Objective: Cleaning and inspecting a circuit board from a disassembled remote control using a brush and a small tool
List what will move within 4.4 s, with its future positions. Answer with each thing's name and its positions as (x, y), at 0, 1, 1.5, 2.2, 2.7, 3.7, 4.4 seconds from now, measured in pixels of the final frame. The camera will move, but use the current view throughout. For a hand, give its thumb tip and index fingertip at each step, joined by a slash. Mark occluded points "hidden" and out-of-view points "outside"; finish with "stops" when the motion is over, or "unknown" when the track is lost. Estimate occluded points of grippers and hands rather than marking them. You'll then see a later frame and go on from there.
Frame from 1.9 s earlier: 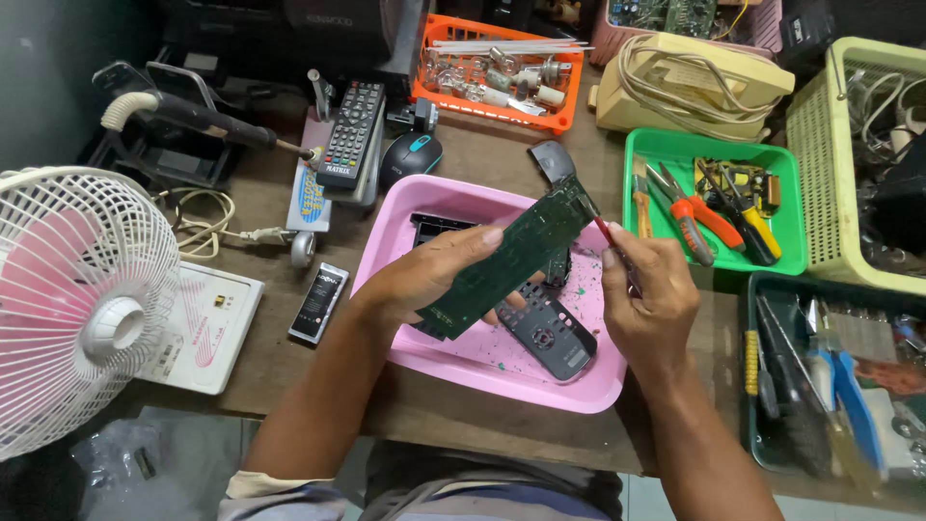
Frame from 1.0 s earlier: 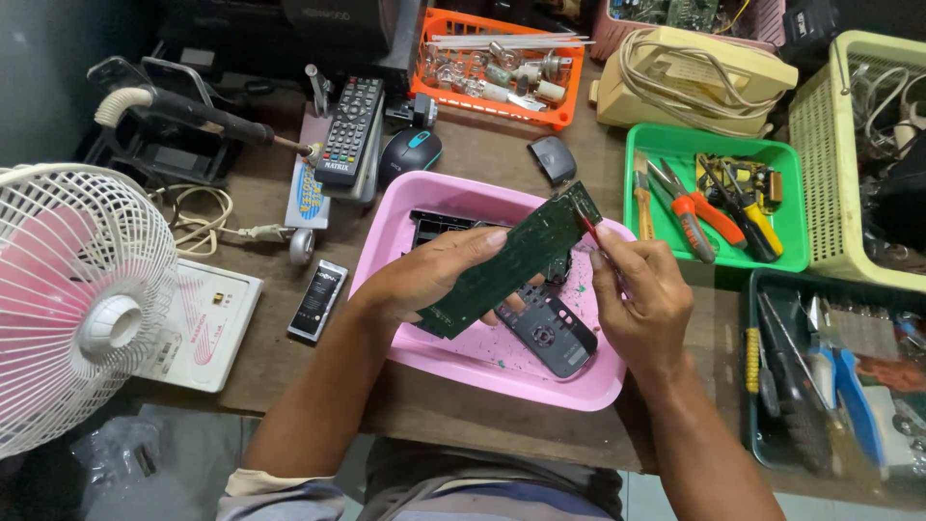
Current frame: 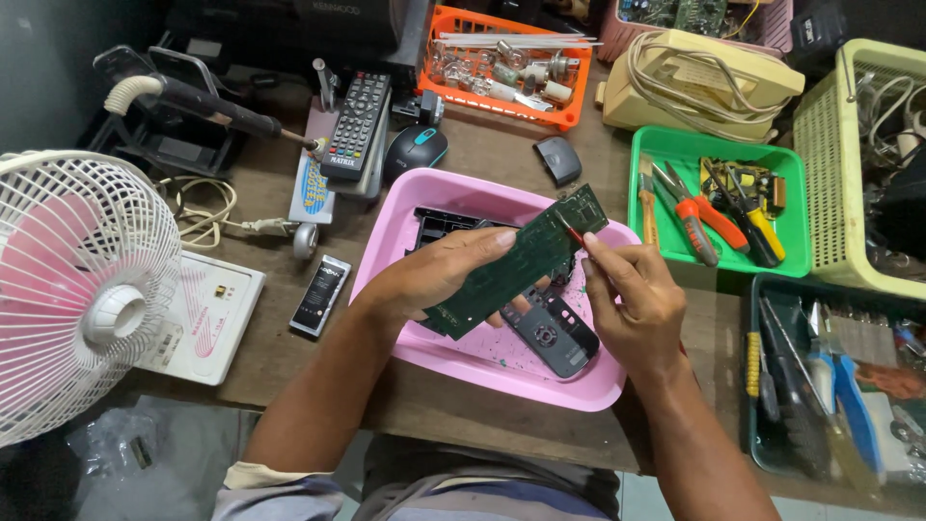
right hand: (588, 259)/(587, 237) (588, 258)/(584, 233) (586, 259)/(583, 235) (582, 263)/(577, 238) (573, 266)/(568, 242) (584, 259)/(581, 235) (585, 259)/(583, 235)

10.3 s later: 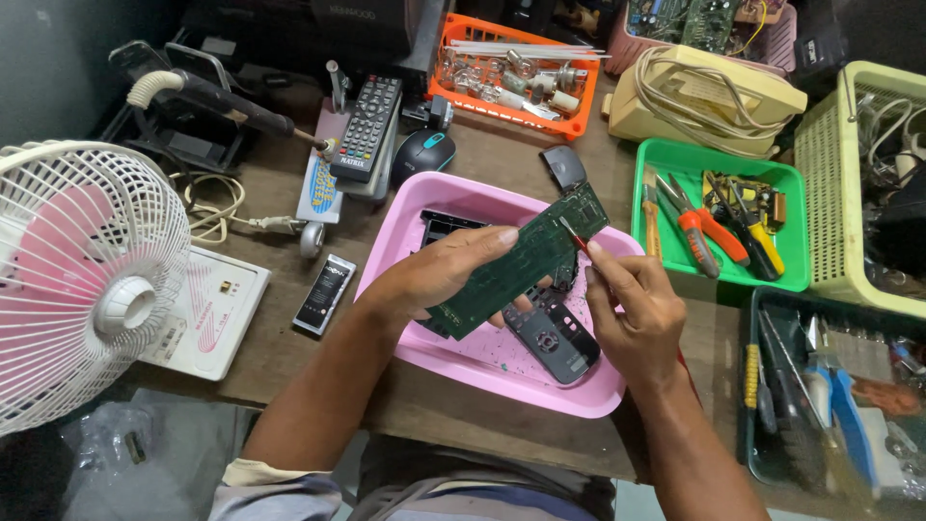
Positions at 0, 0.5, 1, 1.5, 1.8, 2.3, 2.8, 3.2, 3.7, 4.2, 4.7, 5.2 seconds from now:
small red screwdriver: (584, 249) (580, 250) (577, 251) (569, 257) (576, 252) (573, 251) (596, 243) (591, 243) (584, 250) (567, 253) (553, 258) (562, 255)
left hand: (515, 238)/(547, 241) (520, 241)/(550, 244) (519, 241)/(550, 243) (519, 240)/(550, 245) (519, 241)/(549, 244) (521, 245)/(550, 248) (523, 243)/(551, 239) (527, 242)/(548, 227) (523, 238)/(546, 232) (499, 204)/(556, 240) stops
right hand: (593, 268)/(592, 245) (588, 269)/(584, 246) (587, 271)/(582, 250) (579, 277)/(574, 254) (585, 273)/(581, 249) (580, 272)/(576, 246) (599, 263)/(601, 237) (597, 266)/(600, 240) (592, 273)/(590, 247) (574, 274)/(568, 250) (563, 281)/(553, 259) (571, 277)/(565, 254)

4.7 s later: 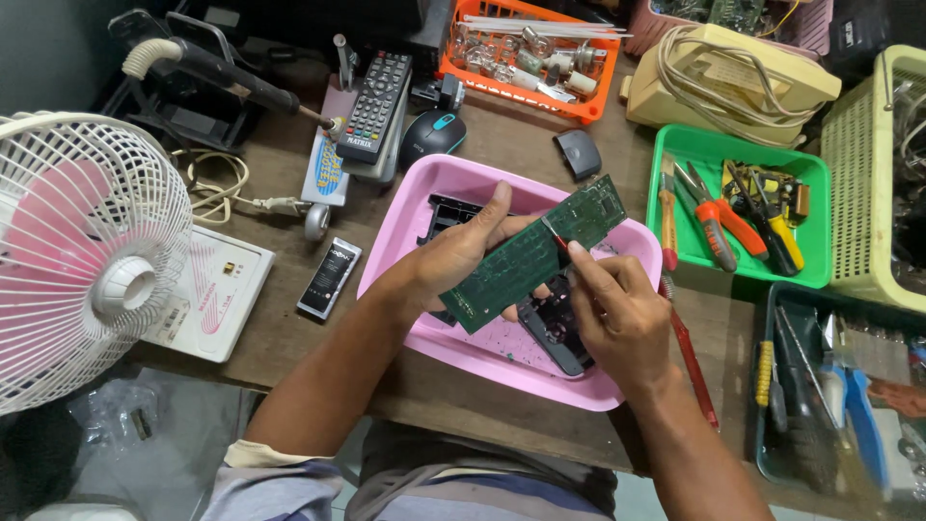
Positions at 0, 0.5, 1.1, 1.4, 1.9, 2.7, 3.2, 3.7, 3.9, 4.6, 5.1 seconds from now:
small red screwdriver: (566, 247) (575, 245) (556, 254) (590, 235) (599, 234) (619, 232) stops
left hand: (513, 186)/(568, 224) (509, 184)/(567, 224) (514, 186)/(569, 226) (519, 191)/(567, 228) (535, 225)/(563, 233) (533, 226)/(563, 220) (533, 236)/(562, 229) (535, 235)/(564, 228) (530, 225)/(560, 215) (531, 227)/(560, 218) (534, 233)/(562, 224)
right hand: (574, 272)/(566, 249) (584, 268)/(579, 244) (567, 277)/(558, 250) (599, 258)/(595, 232) (602, 256)/(603, 228) (622, 246)/(621, 219) stops

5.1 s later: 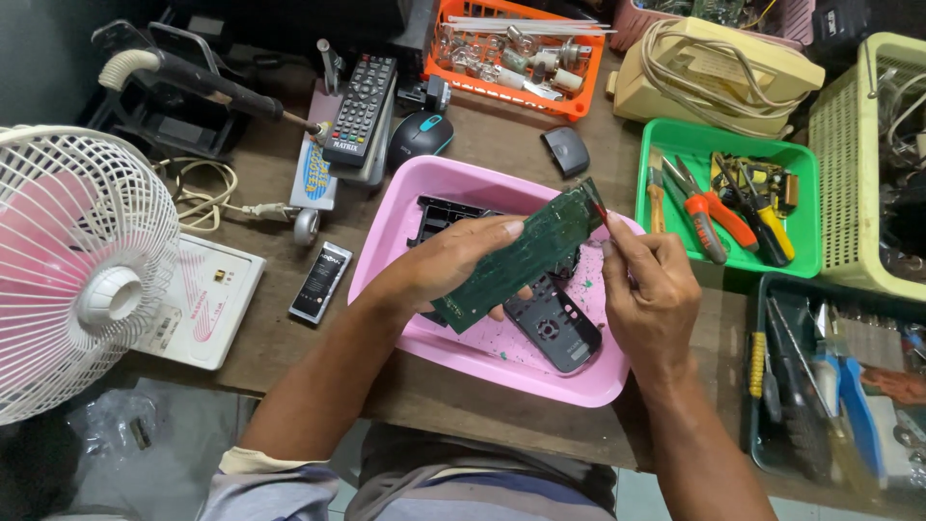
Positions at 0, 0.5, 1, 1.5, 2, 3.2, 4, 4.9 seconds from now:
green circuit board: (521, 256) (520, 257) (517, 252) (517, 252) (518, 254) (560, 230) (575, 219) (571, 212)
small red screwdriver: (606, 221) (610, 219) (606, 220) (589, 228) (586, 226) (675, 212) stops
left hand: (521, 231)/(550, 222) (522, 232)/(550, 223) (515, 226)/(545, 216) (516, 225)/(544, 217) (519, 226)/(547, 218) (511, 239)/(511, 205) (495, 229)/(512, 196) (497, 221)/(501, 184)
right hand: (610, 242)/(611, 216) (612, 239)/(616, 212) (609, 244)/(611, 216) (592, 250)/(593, 226) (591, 252)/(591, 227) (649, 223)/(653, 230) (656, 220)/(671, 234) (651, 221)/(660, 230)

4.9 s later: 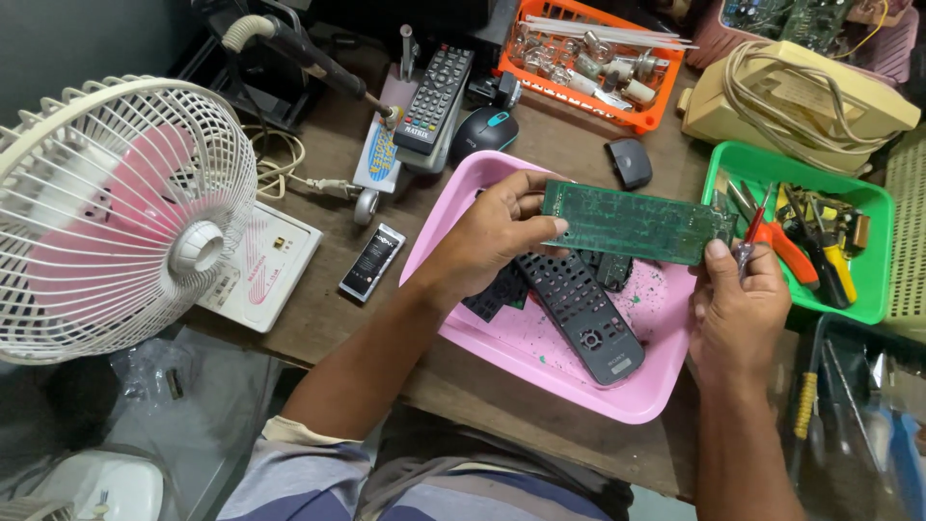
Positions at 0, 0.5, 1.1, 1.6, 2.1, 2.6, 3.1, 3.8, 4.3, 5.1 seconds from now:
green circuit board: (635, 224) (639, 221) (638, 227) (634, 244) (615, 226) (616, 237) (569, 165) (558, 285) (595, 320) (605, 353)
small red screwdriver: (748, 243) (765, 226) (793, 232) (785, 232) (701, 243) (691, 234) (752, 324) (711, 355) (711, 355) hidden
red toothbrush: (749, 381) (749, 381) (749, 381) (749, 381) (749, 381) (749, 381) (749, 381) (729, 350) (707, 363) (700, 314)
left hand: (563, 224)/(569, 188) (558, 224)/(575, 192) (556, 226)/(578, 185) (574, 258)/(595, 232) (585, 246)/(605, 220) (586, 250)/(608, 230) (503, 166)/(540, 153) (519, 306)/(562, 272) (557, 317)/(592, 289) (572, 351)/(614, 320)
right hand: (716, 244)/(724, 254) (743, 240)/(729, 264) (772, 248)/(736, 241) (767, 255)/(731, 246) (677, 259)/(688, 234) (663, 256)/(668, 230) (737, 359)/(742, 349) (719, 376)/(729, 367) (698, 415)/(700, 377) (684, 373)/(687, 321)

